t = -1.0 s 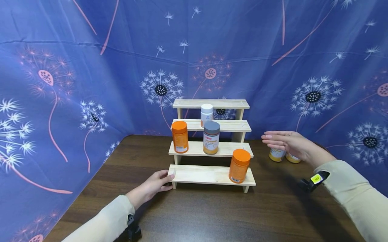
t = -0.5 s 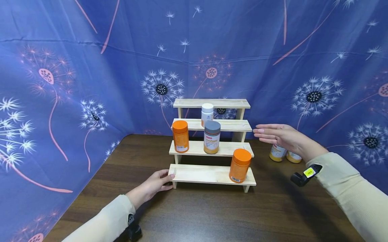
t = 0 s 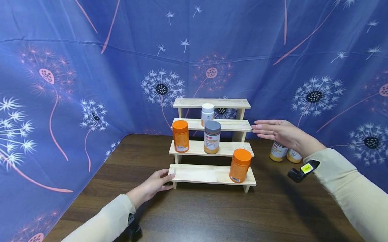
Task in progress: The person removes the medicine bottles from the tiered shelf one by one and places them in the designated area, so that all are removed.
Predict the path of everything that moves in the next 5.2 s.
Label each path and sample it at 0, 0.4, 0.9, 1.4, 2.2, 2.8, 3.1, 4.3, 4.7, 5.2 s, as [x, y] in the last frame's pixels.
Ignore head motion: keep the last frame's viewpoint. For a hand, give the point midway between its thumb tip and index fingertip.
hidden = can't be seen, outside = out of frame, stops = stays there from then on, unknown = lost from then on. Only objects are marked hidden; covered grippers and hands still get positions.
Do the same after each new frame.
small white medicine bottle: [207, 115] [207, 115] [207, 115] [207, 115] [207, 115] [207, 115] [207, 114] [213, 113] [217, 112] [224, 114]
right hand: [262, 125] [255, 122] [245, 118] [237, 115] [225, 113] [215, 111] [211, 111] [216, 109] [219, 109] [227, 110]

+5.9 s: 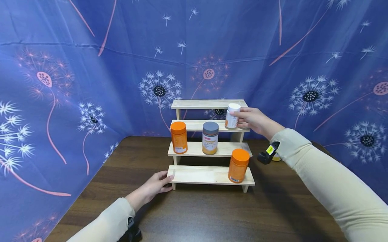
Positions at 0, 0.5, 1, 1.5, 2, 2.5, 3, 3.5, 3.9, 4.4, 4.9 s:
small white medicine bottle: [232, 116] [238, 116] [243, 116] [248, 116] [252, 117] [257, 119] [258, 125] [259, 133] [258, 139] [258, 145] [259, 148]
right hand: [237, 111] [242, 111] [247, 111] [252, 111] [257, 111] [261, 114] [262, 121] [264, 129] [261, 137] [261, 143] [263, 147]

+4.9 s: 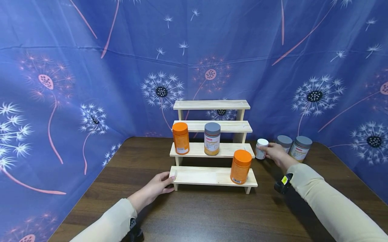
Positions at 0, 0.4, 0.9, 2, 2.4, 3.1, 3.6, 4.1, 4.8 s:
right hand: [265, 147] [267, 148] [268, 148] [270, 140] [271, 135] [270, 128] [268, 127] [266, 126] [260, 124]

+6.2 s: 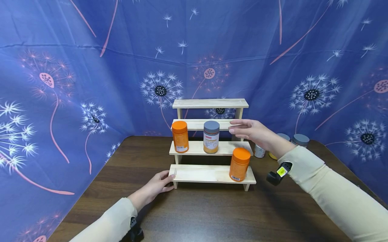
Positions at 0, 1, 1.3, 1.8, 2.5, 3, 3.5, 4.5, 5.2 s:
gray-lidded supplement jar: [211, 137] [211, 137] [211, 137] [211, 136] [212, 135] [216, 133] [227, 129] [245, 130] [258, 131]
right hand: [234, 127] [216, 133] [214, 133] unknown

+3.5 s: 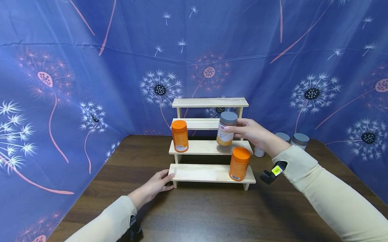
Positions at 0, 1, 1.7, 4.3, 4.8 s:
gray-lidded supplement jar: [227, 128] [244, 129] [258, 131] hidden [309, 161]
right hand: [229, 125] [248, 125] [263, 126] unknown

